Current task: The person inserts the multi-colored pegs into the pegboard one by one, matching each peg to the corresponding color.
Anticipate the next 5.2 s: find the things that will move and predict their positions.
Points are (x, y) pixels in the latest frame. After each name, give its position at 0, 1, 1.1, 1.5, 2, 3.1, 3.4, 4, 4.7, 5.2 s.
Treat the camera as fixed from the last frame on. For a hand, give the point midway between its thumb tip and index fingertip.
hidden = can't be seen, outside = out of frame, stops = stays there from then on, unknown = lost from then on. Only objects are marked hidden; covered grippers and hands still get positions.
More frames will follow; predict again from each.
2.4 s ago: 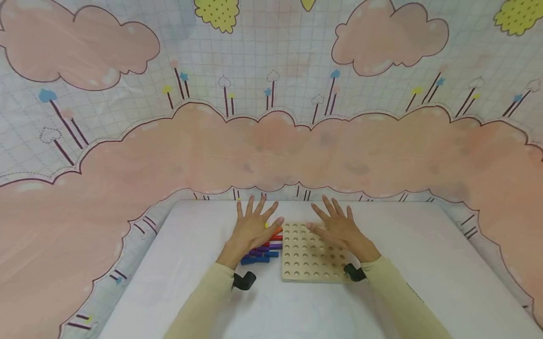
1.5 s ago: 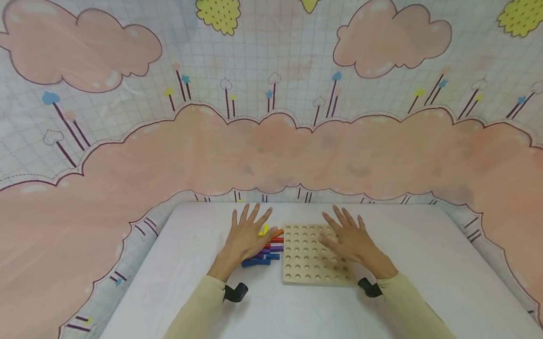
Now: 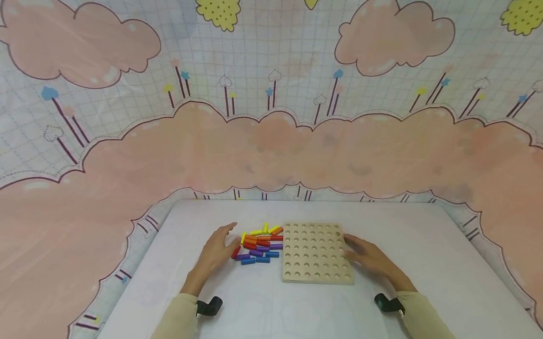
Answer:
red peg: (236, 251) (236, 249) (236, 249) (234, 242) (248, 228) (291, 217) (294, 216) (306, 218) (311, 220) (312, 224)
left hand: (233, 231) (232, 249) (231, 249) (231, 243) (246, 228) (288, 218) (292, 217) (302, 219) (308, 221) (307, 224)

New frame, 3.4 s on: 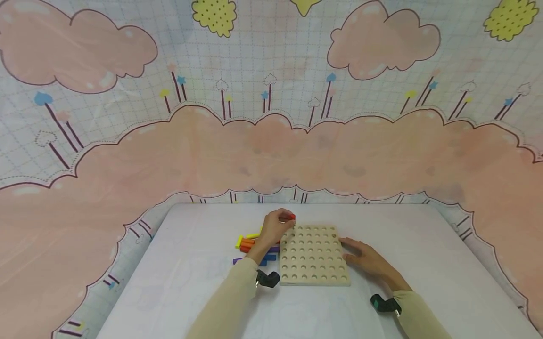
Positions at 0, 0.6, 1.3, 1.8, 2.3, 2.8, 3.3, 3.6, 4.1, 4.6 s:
red peg: (291, 218) (303, 219) (308, 221) stops
left hand: (289, 218) (299, 220) (304, 223) (304, 226) (299, 222) (289, 217) (267, 221) (252, 225) (233, 232) (233, 236)

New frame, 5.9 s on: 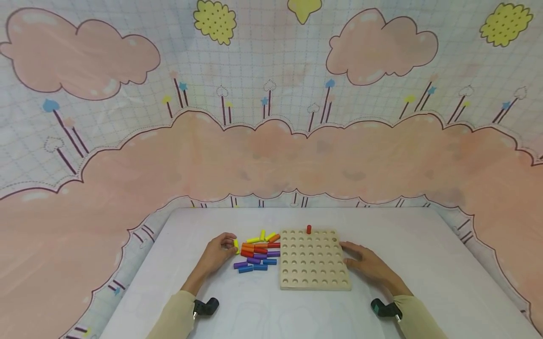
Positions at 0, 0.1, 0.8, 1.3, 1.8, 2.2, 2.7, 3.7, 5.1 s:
yellow peg: (236, 244) (236, 244) (247, 233) (267, 227) (282, 225) (291, 222) (297, 223) (308, 232) (311, 236)
left hand: (231, 244) (231, 244) (243, 234) (263, 229) (278, 226) (285, 223) (292, 224) (304, 233) (300, 232)

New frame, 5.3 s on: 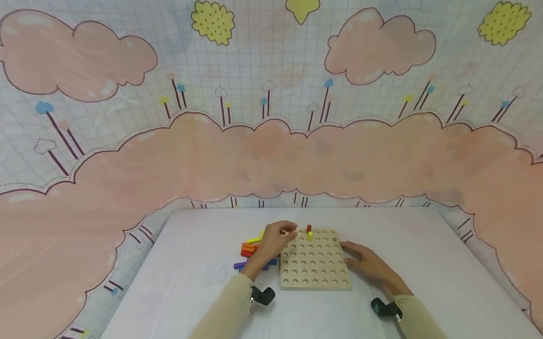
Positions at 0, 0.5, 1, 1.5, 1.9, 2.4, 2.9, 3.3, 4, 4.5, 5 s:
red peg: (276, 246) (276, 246) (276, 246) (276, 244) (274, 239) (281, 230) (289, 224) (295, 223) (300, 227) stops
left hand: (291, 230) (274, 234) (270, 243) (271, 244) (269, 239) (278, 230) (286, 225) (291, 225) (296, 229) stops

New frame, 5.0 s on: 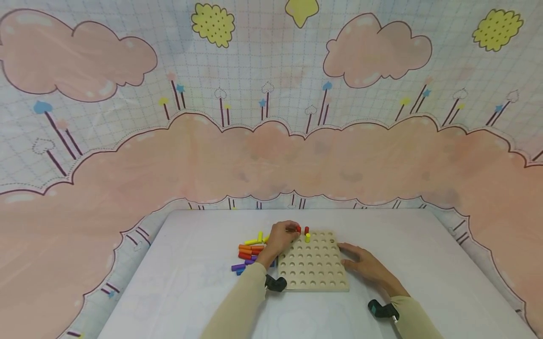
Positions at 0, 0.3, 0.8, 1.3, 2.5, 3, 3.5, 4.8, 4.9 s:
red peg: (244, 256) (244, 256) (244, 256) (244, 256) (245, 256) (240, 254) (240, 245) (269, 231) (272, 230)
left hand: (294, 230) (290, 226) (274, 223) (251, 231) (236, 257) (233, 255) (236, 244) (264, 231) (267, 230)

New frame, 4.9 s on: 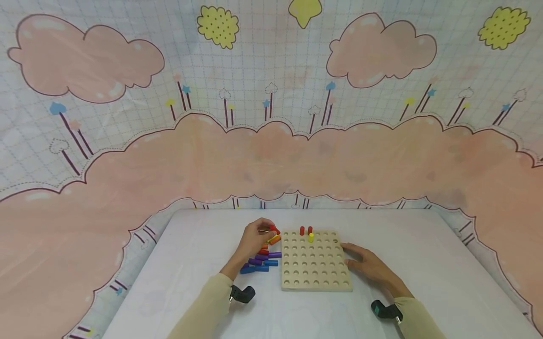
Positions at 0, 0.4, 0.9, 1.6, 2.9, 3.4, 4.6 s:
red peg: (275, 229) (282, 226) (289, 224) (293, 227) stops
left hand: (270, 229) (279, 227) (285, 225) (289, 227) (289, 227) (290, 228) (284, 221)

